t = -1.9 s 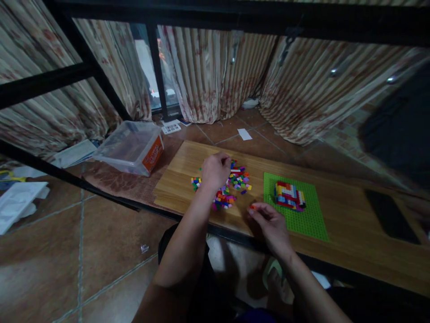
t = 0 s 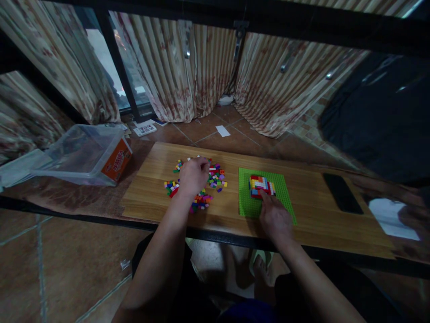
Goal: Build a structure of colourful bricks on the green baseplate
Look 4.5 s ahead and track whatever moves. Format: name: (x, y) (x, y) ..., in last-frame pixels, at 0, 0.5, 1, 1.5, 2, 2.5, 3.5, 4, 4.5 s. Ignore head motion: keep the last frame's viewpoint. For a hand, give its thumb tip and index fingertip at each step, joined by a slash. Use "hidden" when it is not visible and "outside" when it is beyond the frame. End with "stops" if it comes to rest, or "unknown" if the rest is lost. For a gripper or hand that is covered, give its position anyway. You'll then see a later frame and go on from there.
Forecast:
left hand: (207, 165)/(211, 168) (208, 167)/(212, 169) (205, 166)/(209, 168) (230, 188)/(228, 191) (242, 205)/(240, 207) (245, 206)/(244, 205) (245, 208)/(245, 206) (245, 209)/(245, 205) (188, 169)/(195, 162)

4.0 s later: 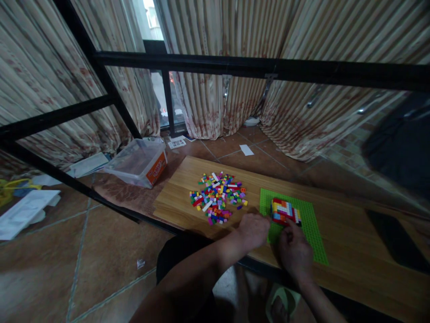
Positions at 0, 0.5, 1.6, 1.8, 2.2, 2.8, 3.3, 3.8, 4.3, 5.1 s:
lime green brick: hidden hidden (251, 205) (272, 226) (279, 234) (289, 217) (289, 217) (289, 218) (288, 217) hidden
left hand: (265, 230)/(265, 227) (212, 182)/(219, 177) (245, 209)/(248, 206) (265, 227)/(270, 226) (272, 234)/(275, 234) (272, 224)/(276, 216) (273, 226)/(280, 213) (275, 229)/(285, 216) (276, 229)/(284, 217) (278, 231)/(284, 219)
right hand: (285, 232)/(285, 220) (284, 231)/(285, 219) (289, 229)/(290, 220) (286, 234)/(288, 224) (283, 241)/(277, 231) (293, 221)/(290, 216) (293, 222)/(293, 211) unknown

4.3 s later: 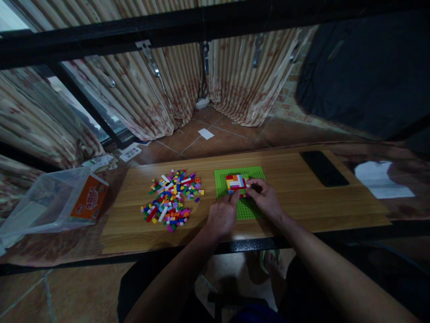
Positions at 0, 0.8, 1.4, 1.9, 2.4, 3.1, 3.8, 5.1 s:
long white brick: hidden hidden hidden hidden hidden (211, 210) (252, 207) (235, 195)
left hand: (235, 207)/(239, 192) (237, 208)/(239, 194) (223, 199)/(225, 191) (169, 186)/(176, 180) (157, 183)/(164, 176) (211, 204)/(211, 213) (204, 203)/(204, 206) (227, 201)/(230, 196)
right hand: (246, 188)/(247, 185) (245, 189)/(245, 186) (222, 189)/(217, 184) (159, 174)/(159, 170) (160, 184)/(166, 186) (211, 204)/(213, 202) (258, 206)/(261, 204) (243, 195)/(241, 195)

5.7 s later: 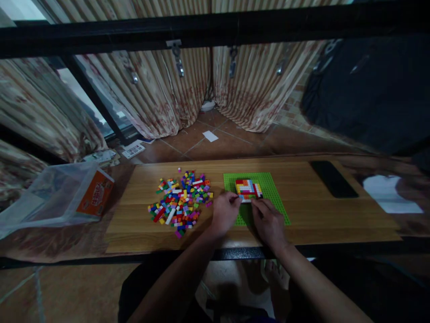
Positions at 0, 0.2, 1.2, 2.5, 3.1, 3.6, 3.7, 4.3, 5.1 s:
purple brick: hidden hidden (205, 199) (257, 201) stops
left hand: (239, 199)/(241, 200) (240, 199)/(242, 200) (179, 175)/(183, 175) (199, 181)/(203, 181) (201, 183)/(206, 183) (202, 184)/(207, 183) (201, 184)/(205, 183) (196, 182)/(201, 183) (193, 181)/(199, 181)
right hand: (255, 206)/(249, 202) (256, 208)/(251, 202) (208, 199)/(205, 203) (258, 198)/(258, 197) (262, 203)/(258, 199) (265, 207)/(258, 198) (266, 209)/(261, 198) (246, 216)/(242, 211) (207, 201)/(204, 200)

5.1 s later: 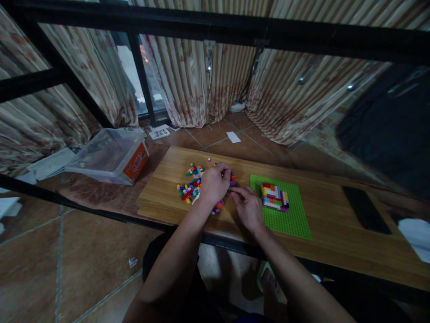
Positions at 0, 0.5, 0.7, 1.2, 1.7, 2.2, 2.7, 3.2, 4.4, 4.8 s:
small violet brick: (230, 189) (287, 209) (285, 205) (285, 205) (287, 203) (286, 202) (284, 203) hidden hidden hidden
magenta brick: (235, 197) (235, 197) (235, 197) (235, 197) (235, 197) (235, 197) (235, 197) (235, 197) (285, 207) hidden
left hand: (229, 171)/(233, 172) (235, 172)/(238, 177) (236, 174)/(239, 178) (236, 173)/(239, 177) (235, 174)/(238, 177) (234, 174)/(238, 176) (234, 173)/(238, 176) (214, 162)/(218, 165) (225, 167)/(227, 169) (221, 165)/(223, 166)
right hand: (235, 193)/(230, 192) (292, 214)/(288, 211) (289, 208)/(285, 206) (289, 206)/(284, 205) (288, 205)/(288, 202) (287, 203)/(288, 203) (286, 202)/(286, 203) (250, 222)/(248, 219) (290, 212)/(285, 209) (268, 220)/(262, 217)

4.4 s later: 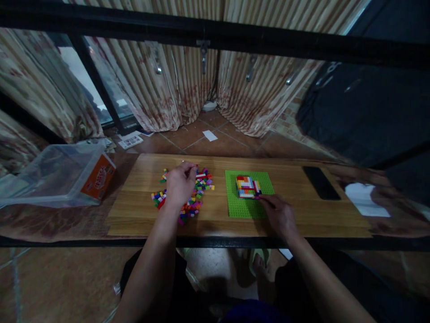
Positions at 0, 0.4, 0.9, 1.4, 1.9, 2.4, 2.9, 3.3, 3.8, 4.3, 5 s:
pink brick: hidden hidden (205, 204) (205, 204) (203, 204) (214, 187) (222, 192) (217, 189) (207, 192) (239, 212) (257, 197)
left hand: (195, 169)/(198, 170) (191, 167)/(194, 168) (177, 164)/(182, 166) (166, 165)/(172, 167) (172, 165)/(178, 167) (207, 187)/(209, 194) (218, 187)/(220, 193) (214, 184)/(214, 191) (195, 176)/(197, 179) (244, 208)/(239, 212) (242, 193)/(240, 186)
right hand: (261, 199)/(258, 197) (243, 211)/(239, 209) (208, 211)/(203, 204) (203, 210)/(201, 206) (200, 207)/(200, 203) (213, 191)/(211, 188) (219, 188)/(220, 185) (217, 190)/(217, 188) (209, 191)/(204, 188) (239, 215)/(235, 208) (267, 197)/(262, 195)

